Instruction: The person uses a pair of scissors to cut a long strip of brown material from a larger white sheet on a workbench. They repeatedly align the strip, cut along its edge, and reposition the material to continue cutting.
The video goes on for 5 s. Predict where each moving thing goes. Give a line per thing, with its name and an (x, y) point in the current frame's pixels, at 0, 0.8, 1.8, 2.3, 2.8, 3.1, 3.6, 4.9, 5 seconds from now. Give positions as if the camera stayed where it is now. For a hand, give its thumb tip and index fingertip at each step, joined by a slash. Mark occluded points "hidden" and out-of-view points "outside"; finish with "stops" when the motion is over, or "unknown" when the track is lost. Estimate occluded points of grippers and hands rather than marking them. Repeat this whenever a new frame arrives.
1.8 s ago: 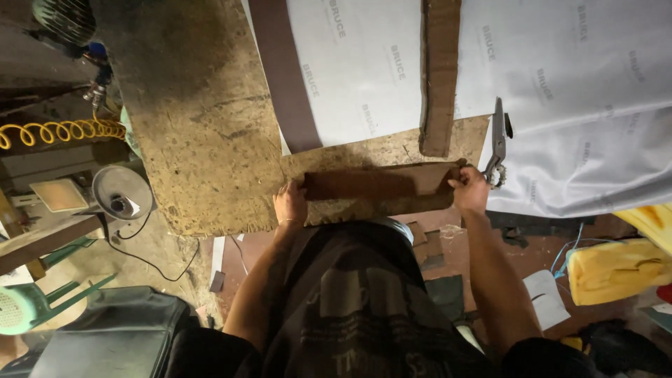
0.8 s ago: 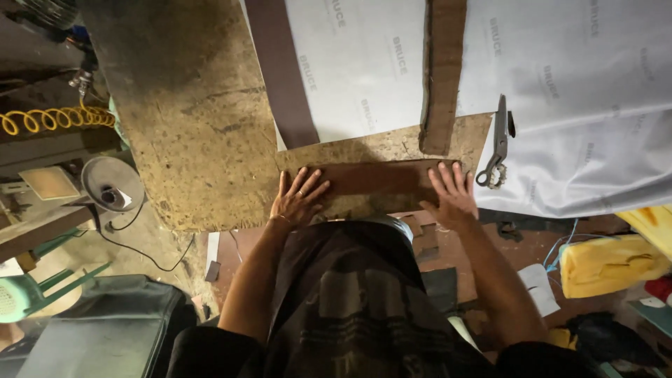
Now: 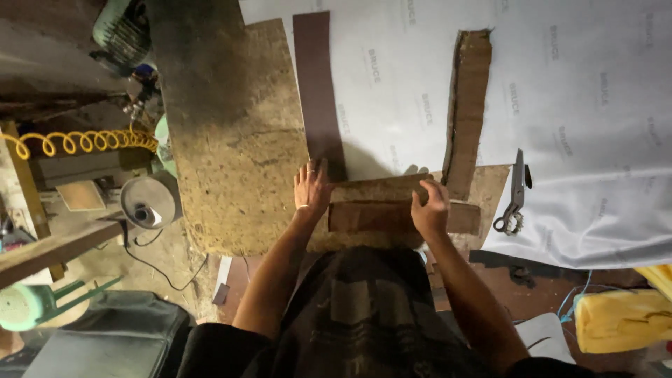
worn brown strip with black reverse: (401, 217) (404, 216) (331, 93) (321, 89) outside (328, 90) (325, 93) (318, 90) (318, 90)
smooth dark brown vinyl strip: (317, 97) (218, 221) (204, 203) stops
left hand: (332, 188)/(323, 164) (270, 256)/(272, 253) (331, 169)/(330, 168) (323, 166)/(320, 169) (247, 39)/(289, 42) (328, 72)/(318, 63) (315, 12)/(311, 10) (320, 58)/(318, 25) (319, 57)/(317, 25)
right hand: (418, 194)/(425, 184) (456, 216)/(478, 211) (325, 12)/(327, 10) (311, 17)/(314, 12) (353, 88)/(347, 83) (339, 158)/(342, 148) (334, 171)/(348, 162) (323, 185)/(312, 157) (323, 188)/(311, 160)

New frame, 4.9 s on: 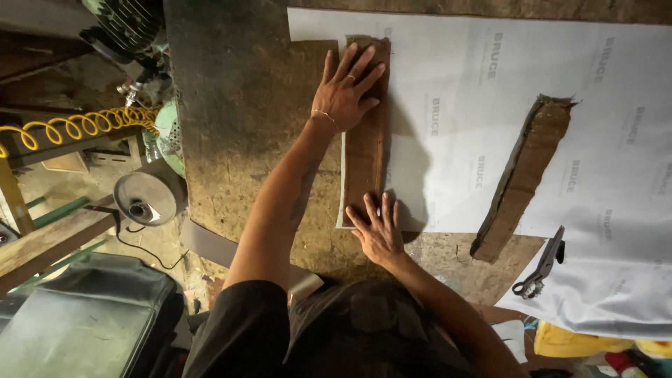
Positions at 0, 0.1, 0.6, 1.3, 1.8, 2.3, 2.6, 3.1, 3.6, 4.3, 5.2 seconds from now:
worn brown strip with black reverse: (365, 134) (365, 135) (365, 135) (364, 134) (361, 135) (363, 135) (363, 133) (363, 133) (364, 140) (364, 156) (365, 161)
large metal scissors: (544, 266) (544, 266) (544, 266) (544, 266) (544, 266) (544, 266) (544, 266) (544, 266) (544, 266) (480, 288) (366, 297)
left hand: (376, 101)/(384, 66) (375, 100)/(382, 64) (354, 48)/(352, 32) (345, 45)/(351, 43) (338, 49)/(348, 47) (342, 45)/(349, 46) (340, 48)/(350, 43) (358, 49)/(359, 42) (351, 223)/(353, 212) (364, 228)/(368, 220) (363, 230)/(370, 220)
right hand: (351, 233)/(347, 208) (351, 236)/(345, 211) (351, 234)/(352, 213) (353, 223)/(353, 224) (352, 223)/(350, 227) (348, 243)/(346, 222) (349, 244)/(346, 222) (349, 245)/(346, 222) (442, 252)/(449, 240) (456, 301)/(458, 295) (352, 302)/(357, 306)

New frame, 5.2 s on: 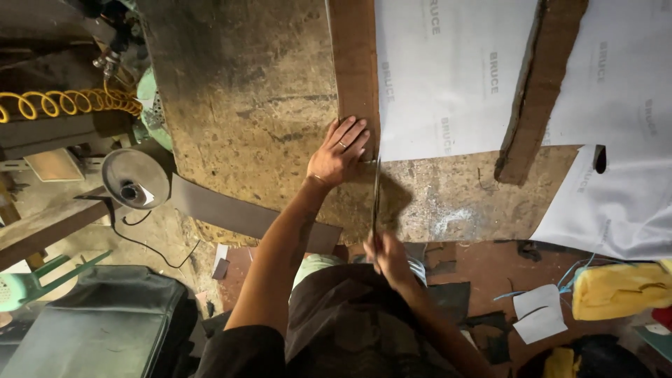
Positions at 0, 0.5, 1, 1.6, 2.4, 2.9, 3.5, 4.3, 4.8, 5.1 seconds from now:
worn brown strip with black reverse: (355, 61) (357, 57) (357, 54) (356, 50) (352, 41) (352, 41) (351, 46) (351, 45) (355, 58) (356, 49)
large metal scissors: (375, 215) (378, 197) (376, 193) (383, 172) (384, 137) (383, 98) (380, 70) (378, 35) (376, 36) (375, 18)
left hand: (363, 150)/(369, 135) (364, 147)/(370, 133) (364, 145)/(371, 132) (365, 143)/(371, 127) (364, 138)/(371, 122) (366, 138)/(371, 120) (363, 137)/(369, 120) (360, 120)/(365, 104) outside outside
right hand: (362, 240)/(368, 245) (362, 223)/(368, 223) (360, 217)/(368, 218) (368, 201)/(377, 202) (372, 169)/(381, 173) (368, 142)/(381, 149) (368, 115)/(378, 114) (364, 90)/(371, 86) (359, 81)/(369, 84) (359, 66)/(369, 70)

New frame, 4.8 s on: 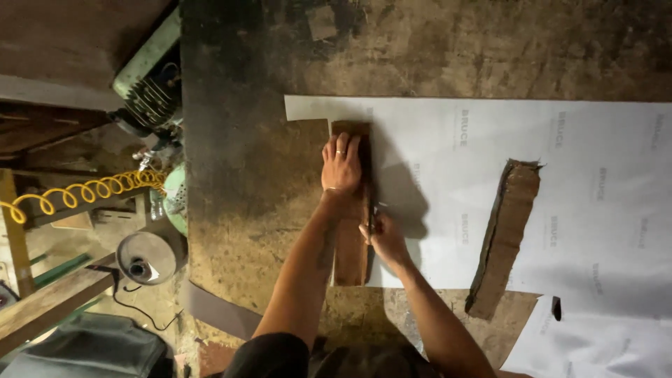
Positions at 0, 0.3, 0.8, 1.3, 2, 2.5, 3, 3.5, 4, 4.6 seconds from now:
worn brown strip with black reverse: (355, 202) (356, 200) (355, 203) (359, 201) (359, 200) (359, 202) (357, 201) (357, 200) (346, 184) (346, 184)
large metal scissors: (371, 210) (371, 198) (371, 177) (376, 166) (413, 119) (402, 117) (390, 114) (464, 190) (432, 331) (345, 321)
left hand: (355, 150)/(358, 134) (361, 146)/(358, 124) (361, 146)/(359, 124) (361, 144)/(360, 125) (357, 143)/(357, 124) (358, 143)/(356, 127) (357, 143)/(355, 126) (356, 140)/(353, 123) (310, 232)/(312, 236) (317, 276)/(318, 270)
right hand: (356, 223)/(365, 225) (358, 213)/(365, 213) (359, 194)/(366, 197) (371, 186)/(378, 187) (435, 135)/(436, 125) (425, 127)/(426, 118) (411, 125)/(411, 116) (479, 229)/(474, 219) (435, 354)/(437, 343) (343, 348)/(349, 341)

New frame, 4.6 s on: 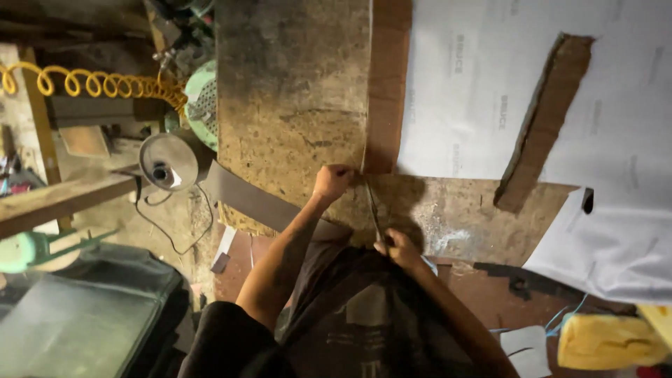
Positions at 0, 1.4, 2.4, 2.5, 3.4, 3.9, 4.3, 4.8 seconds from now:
worn brown strip with black reverse: (387, 76) (387, 76) (387, 76) (387, 76) (374, 77) (378, 95) (514, 196) (521, 135)
frayed brown strip with dark seam: (544, 122) (544, 122) (544, 122) (544, 122) (544, 122) (544, 122) (544, 122) (543, 105)
smooth dark brown vinyl strip: (271, 210) (271, 210) (280, 220) (283, 223) (625, 242) (619, 245) stops
dark brown vinyl strip with white backing: hidden hidden hidden hidden hidden (619, 82) (619, 82) (425, 82)
large metal scissors: (376, 220) (361, 203) (451, 222) (445, 221) stops
left hand: (352, 172)/(353, 168) (359, 174)/(358, 174) (258, 202)/(240, 209) (258, 203)/(249, 207) (379, 155)/(363, 149) (390, 172)/(379, 162) (472, 179)/(487, 166) (389, 166)/(367, 149)
right hand: (374, 243)/(379, 239) (350, 223)/(358, 227) (452, 231)/(455, 221) (441, 229)/(444, 216) (633, 238)/(638, 231) (453, 180)/(472, 159) (533, 202)/(533, 191) (531, 130)/(560, 118)

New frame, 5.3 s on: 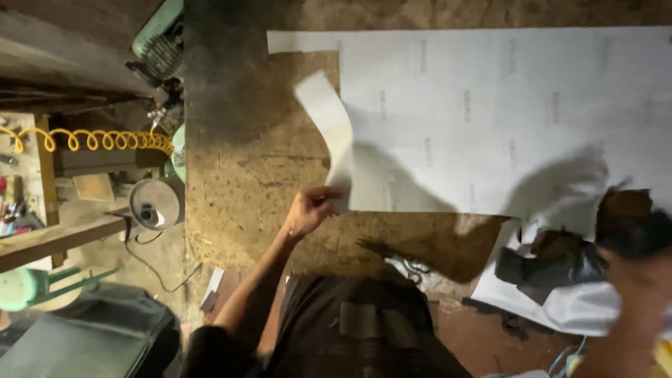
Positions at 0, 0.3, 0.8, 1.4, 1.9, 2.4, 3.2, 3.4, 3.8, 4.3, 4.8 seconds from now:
dark brown vinyl strip with white backing: (336, 134) (422, 220) (380, 112) (359, 99) (354, 98) (351, 98) (352, 97) (351, 94) (349, 91) (358, 110) (357, 116)
large metal scissors: (397, 259) (397, 259) (397, 259) (397, 259) (397, 259) (397, 259) (397, 259) (397, 259) (407, 264) (407, 256) (376, 259)
left hand: (334, 206)/(342, 193) (394, 224)/(412, 199) (361, 84)/(352, 86) (352, 80)/(347, 81) (347, 83)/(343, 83) (345, 83)/(342, 84) (346, 83)/(342, 82) (351, 90)/(337, 79) (370, 163)/(374, 144) stops
right hand: (592, 231)/(631, 241) (397, 211)/(427, 171) (382, 182)/(397, 169) (366, 195)/(377, 194) (360, 196)/(374, 187) (359, 198)/(377, 187) (359, 199)/(377, 186) (365, 199)/(385, 182) (432, 279)/(433, 274) (414, 285)/(416, 278) (365, 281)/(373, 279)

